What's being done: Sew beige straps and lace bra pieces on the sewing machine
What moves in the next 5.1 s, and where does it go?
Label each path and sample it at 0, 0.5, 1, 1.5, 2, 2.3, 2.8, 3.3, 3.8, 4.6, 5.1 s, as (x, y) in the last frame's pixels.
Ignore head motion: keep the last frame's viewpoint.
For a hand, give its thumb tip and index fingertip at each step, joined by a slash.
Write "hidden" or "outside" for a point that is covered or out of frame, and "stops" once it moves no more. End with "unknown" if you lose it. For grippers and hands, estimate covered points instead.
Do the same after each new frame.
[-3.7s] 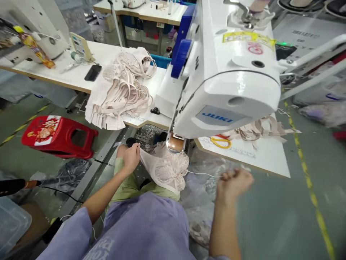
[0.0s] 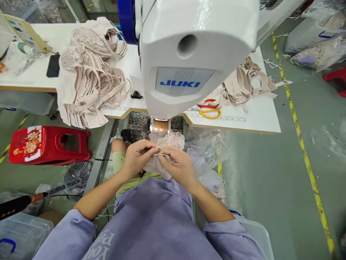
beige lace bra piece: (163, 153) (167, 156) (168, 158) (166, 156) (163, 148) (163, 146) (163, 148) (169, 143) (172, 140) (175, 139) (172, 139)
left hand: (158, 150)/(158, 150) (160, 154)/(162, 152) (160, 153)/(162, 154) (159, 149)/(156, 153) (148, 136)/(156, 132) (145, 134)/(157, 130) (145, 134)/(158, 130) (153, 135)/(159, 130) (152, 131)/(153, 139) (150, 133)/(153, 134) (149, 132)/(150, 137)
right hand: (160, 157)/(156, 156) (166, 148)/(163, 149) (167, 155)/(163, 157) (164, 152)/(161, 153) (164, 128)/(167, 136) (164, 127)/(168, 134) (166, 130)/(161, 126) (171, 128)/(174, 135) (167, 121)/(165, 114) (170, 118)/(168, 122) (168, 121)/(166, 122)

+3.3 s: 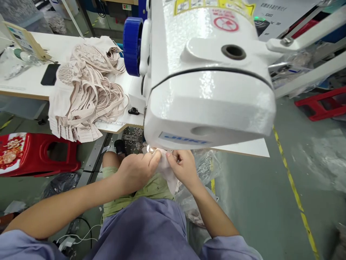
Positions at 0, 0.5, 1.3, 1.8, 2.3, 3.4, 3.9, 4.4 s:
beige lace bra piece: (167, 170) (170, 167) (173, 167) (169, 166) (167, 165) (128, 201) (141, 187) (143, 186)
left hand: (150, 161)/(157, 155) (149, 157)/(150, 166) (146, 157)/(150, 158) (145, 156)/(147, 161) (148, 156)/(150, 156) (103, 191)/(110, 194) (120, 171)/(120, 171) (133, 174)/(136, 177)
right hand: (168, 153)/(171, 160) (165, 146)/(163, 137) (168, 144)/(166, 147) (166, 146)/(164, 146) unknown

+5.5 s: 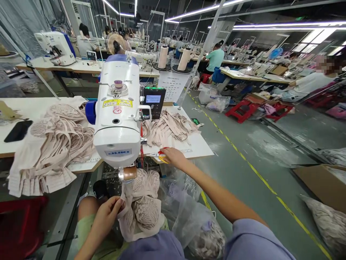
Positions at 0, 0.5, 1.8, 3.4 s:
beige lace bra piece: (142, 206) (140, 203) (133, 201) (137, 209)
red and yellow handled scissors: (162, 155) (176, 166) (134, 209) (160, 155)
left hand: (124, 198)/(125, 206) (123, 195)/(127, 196) (123, 196)/(125, 203) (136, 194)/(133, 206)
right hand: (165, 158)/(162, 151) (179, 171)/(177, 163) (142, 220)/(140, 205) (145, 186)/(139, 189)

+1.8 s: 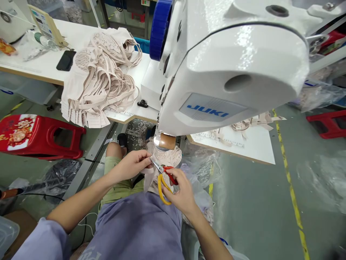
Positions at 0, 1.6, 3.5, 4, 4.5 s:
beige lace bra piece: (161, 168) (166, 178) (173, 150) (177, 153) (182, 153)
red and yellow handled scissors: (164, 177) (216, 125) stops
left hand: (153, 159)/(152, 165) (171, 164)/(164, 174) (160, 144)/(159, 141) (163, 146)/(161, 146) (171, 150)/(172, 147)
right hand: (163, 185)/(165, 172) (180, 160)/(169, 159) (174, 127)/(175, 130) (177, 124)/(175, 128) (180, 125)/(178, 127)

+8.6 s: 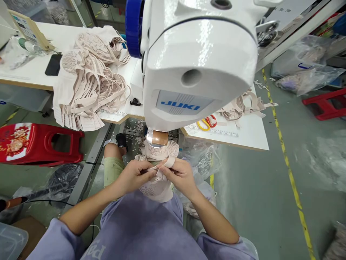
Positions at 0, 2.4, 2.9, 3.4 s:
beige lace bra piece: (158, 181) (159, 159) (159, 160) (167, 153)
left hand: (156, 171)/(148, 179) (160, 139)/(160, 150) (159, 140)/(159, 151) (152, 143)/(156, 140)

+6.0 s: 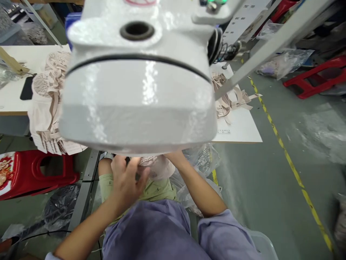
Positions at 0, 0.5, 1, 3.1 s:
beige lace bra piece: (156, 165) (147, 167) (146, 165) (160, 190)
left hand: (146, 167)/(141, 153) (126, 154)/(128, 156) (120, 152)/(127, 156) unknown

